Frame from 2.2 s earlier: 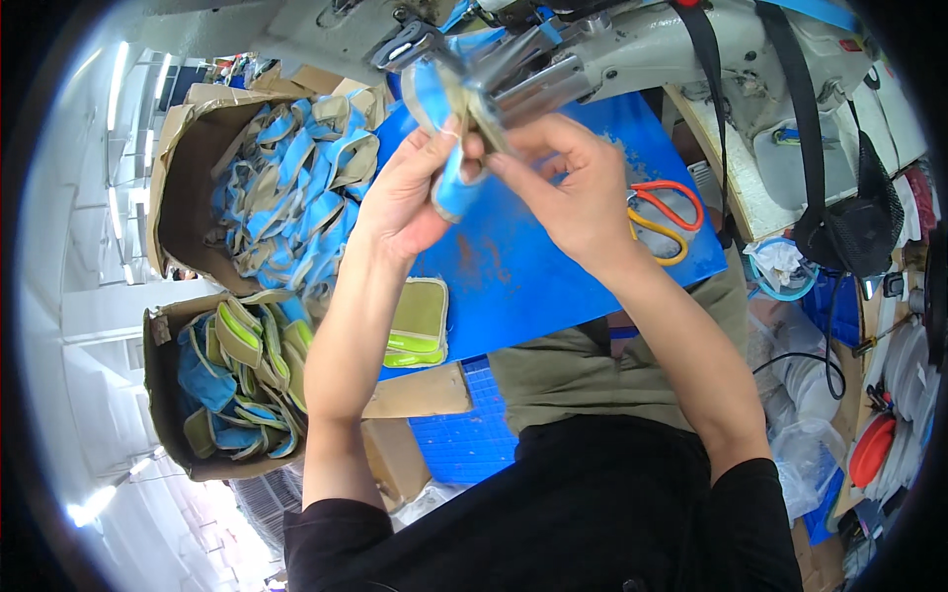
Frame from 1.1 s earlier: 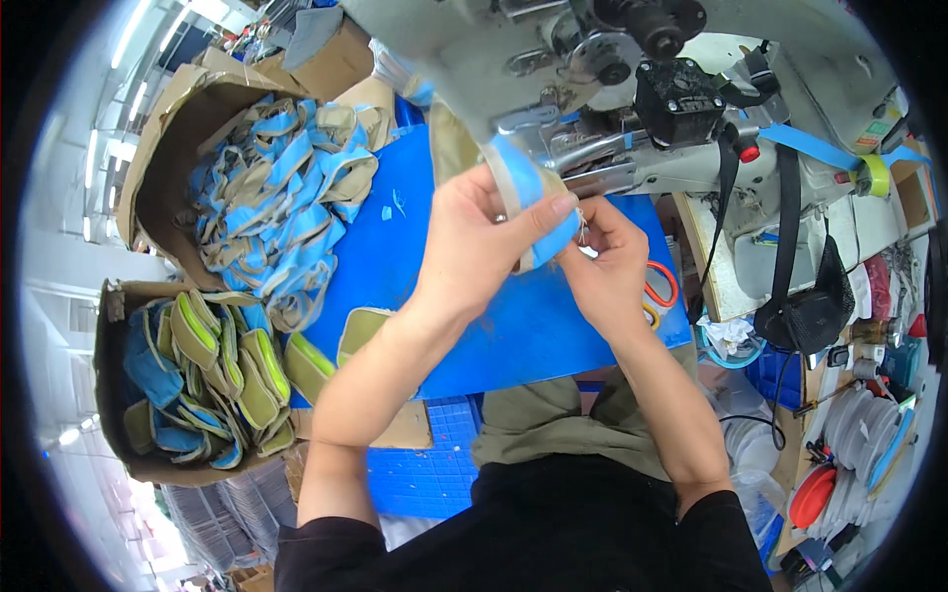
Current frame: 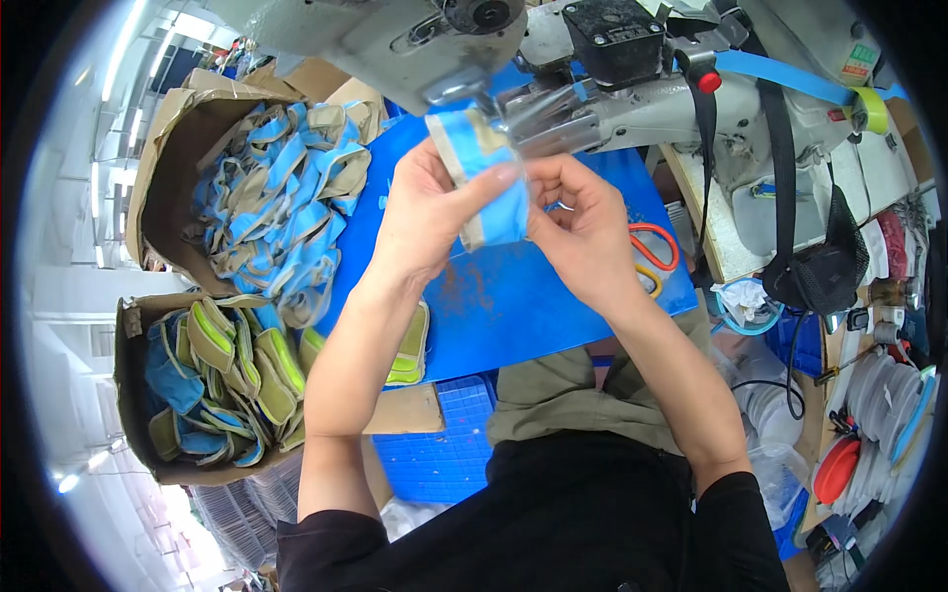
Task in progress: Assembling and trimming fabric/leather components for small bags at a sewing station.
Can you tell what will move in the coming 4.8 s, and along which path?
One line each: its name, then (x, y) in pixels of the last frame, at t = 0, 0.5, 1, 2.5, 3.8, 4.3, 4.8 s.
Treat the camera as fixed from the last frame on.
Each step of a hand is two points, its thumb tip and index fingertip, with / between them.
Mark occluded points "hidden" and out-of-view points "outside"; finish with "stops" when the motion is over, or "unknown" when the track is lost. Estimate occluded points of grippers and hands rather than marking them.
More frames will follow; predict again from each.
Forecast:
blue and olive zip pouch: (481, 175) (493, 186) (491, 186) (479, 190) (483, 168) (499, 196) (492, 211)
left hand: (512, 167)/(502, 144) (531, 157)/(518, 138) (498, 173)/(507, 162) (499, 187)/(495, 164) (510, 172)/(488, 137) (517, 147)/(495, 115) (514, 139)/(496, 117)
right hand: (519, 204)/(517, 179) (532, 197)/(526, 169) (541, 219)/(539, 184) (529, 204)/(525, 183) (503, 203)/(518, 184) (517, 193)/(526, 178) (530, 211)/(536, 196)

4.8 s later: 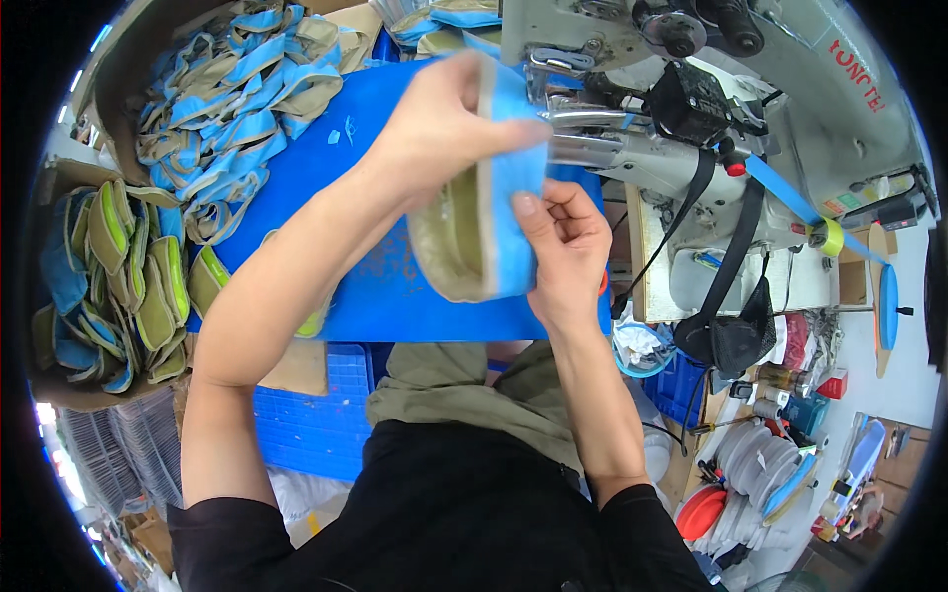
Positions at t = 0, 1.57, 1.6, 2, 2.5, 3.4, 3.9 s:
blue and olive zip pouch: (481, 185) (502, 195) (500, 197) (485, 190) (477, 173) (505, 103) (429, 140)
left hand: (541, 129)/(526, 101) (507, 72)/(509, 74) (508, 74)/(509, 75) (510, 68)/(511, 63) (513, 47)/(510, 42) (534, 115)/(528, 125) (444, 216)/(449, 201)
right hand: (518, 199)/(526, 187) (534, 162)/(527, 149) (531, 158)/(523, 146) (537, 167)/(523, 156) (549, 169)/(533, 152) unknown

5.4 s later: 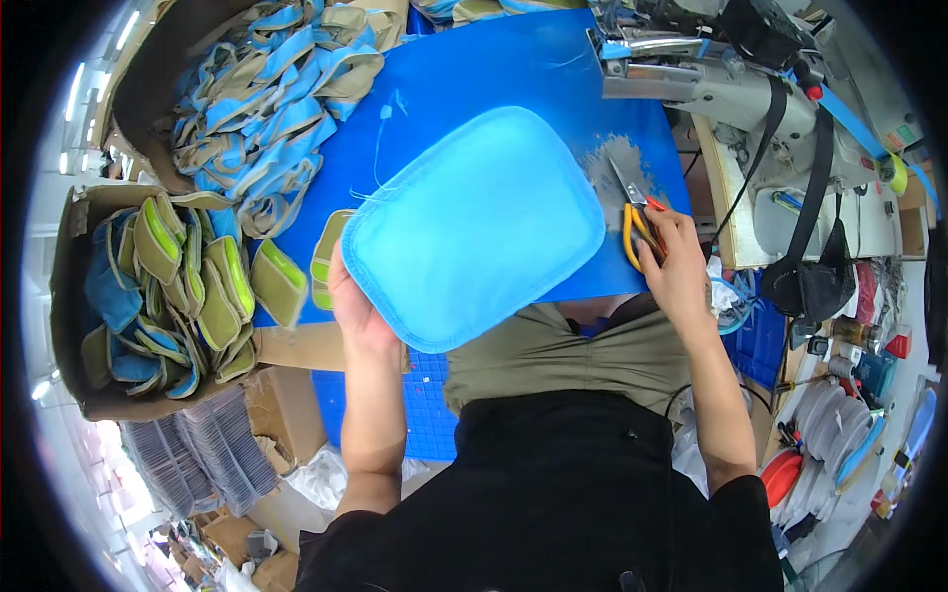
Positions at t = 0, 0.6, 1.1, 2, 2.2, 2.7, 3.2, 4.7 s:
blue and olive zip pouch: (474, 229) (471, 211) (480, 207) (501, 242) (505, 243) (501, 273) (515, 275) (548, 424)
left hand: (345, 235)/(380, 207) (340, 211)/(373, 191) (488, 291)/(473, 291) (521, 310)/(521, 273) (541, 286)/(541, 248) (448, 305)/(424, 277) (443, 298)/(434, 266) (474, 450)/(489, 456)

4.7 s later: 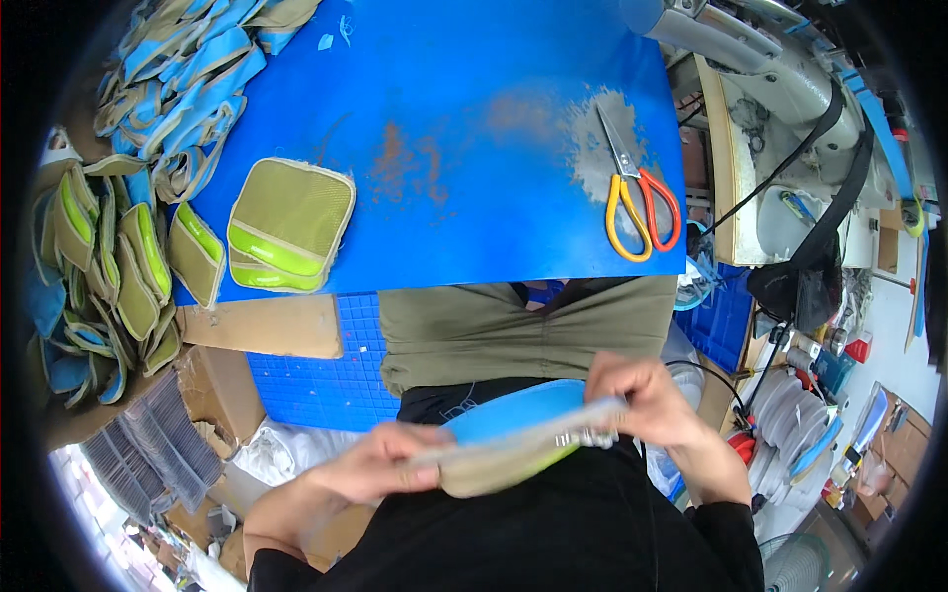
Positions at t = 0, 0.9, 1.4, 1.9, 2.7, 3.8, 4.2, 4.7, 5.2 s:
blue and olive zip pouch: (514, 440) (494, 320) (511, 353) (515, 374) (509, 352) (548, 309) (572, 307) (596, 294) (568, 283)
left hand: (429, 477)/(445, 477) (354, 268)/(395, 283) (533, 344)/(543, 306) (544, 322)/(561, 328) (519, 351)/(526, 334) (456, 345)/(494, 312) (506, 300)/(554, 294) (557, 298)/(602, 283) (497, 259)/(542, 235)
right hand: (585, 428)/(592, 414) (605, 235)/(575, 264) (533, 274)/(561, 306) (532, 279)/(562, 313) (550, 273)/(542, 281) (666, 220)/(645, 216) (671, 199)/(652, 190) (667, 206)/(651, 200) (675, 201)/(644, 195)

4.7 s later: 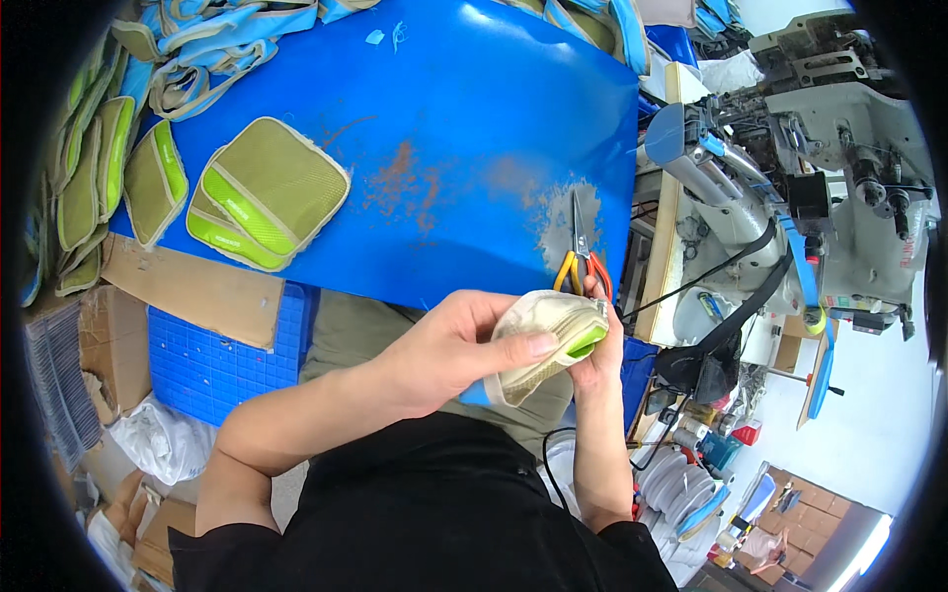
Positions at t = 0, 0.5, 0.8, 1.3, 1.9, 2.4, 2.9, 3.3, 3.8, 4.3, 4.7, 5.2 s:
blue and olive zip pouch: (544, 343) (529, 327) (509, 286) (495, 288) (529, 285) (528, 285) (525, 287) (510, 300) (496, 284) (482, 253) (508, 240) (505, 244)
left hand: (549, 330)/(573, 329) (505, 290)/(536, 282) (369, 219)/(417, 208) (334, 218)/(383, 196) (376, 221)/(436, 208) (420, 238)/(471, 212) (374, 220)/(422, 212) (344, 215)/(408, 212) (381, 220)/(398, 196) (396, 197)/(391, 192) (428, 322)/(444, 293) (408, 307)/(402, 288)
right hand: (605, 286)/(593, 279) (616, 284)/(591, 274) (606, 305)/(585, 274) (603, 312)/(590, 281) (619, 301)/(600, 265) (612, 297)/(593, 265) (616, 303)/(596, 269) (603, 306)/(577, 276) (567, 289)/(572, 267) (546, 250)/(545, 234) (483, 336)/(488, 305) (497, 320)/(508, 308)

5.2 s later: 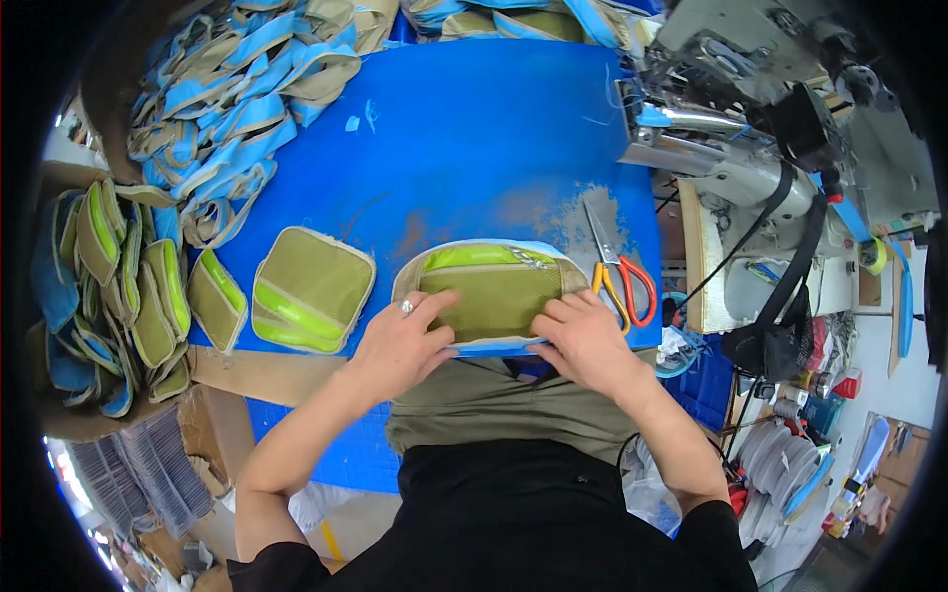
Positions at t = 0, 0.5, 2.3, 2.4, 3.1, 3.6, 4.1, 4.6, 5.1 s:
blue and olive zip pouch: (492, 296) (485, 288) (427, 9) stops
red and yellow handled scissors: (615, 269) (615, 269) (616, 312) (623, 318) (651, 274) (632, 337) (604, 287) (596, 263) (596, 263)
olive panel with lime stripe: (314, 284) (314, 284) (314, 284) (314, 284) (314, 284) (314, 284) (314, 284) (333, 271) (350, 253)
left hand: (455, 357)/(444, 342) (455, 350)/(452, 331) (641, 143)/(626, 109) (643, 141)/(628, 112) (635, 130)/(619, 118) (640, 132)/(616, 131) (513, 291)/(501, 272) (295, 274)/(272, 268) (299, 251)/(289, 258)
right hand: (541, 350)/(547, 336) (529, 356)/(543, 333) (613, 337)/(626, 281) (615, 345)/(623, 283) (633, 327)/(663, 225) (590, 386)/(647, 293) (604, 319)/(620, 274) (570, 324)/(577, 287) (463, 334)/(468, 287)

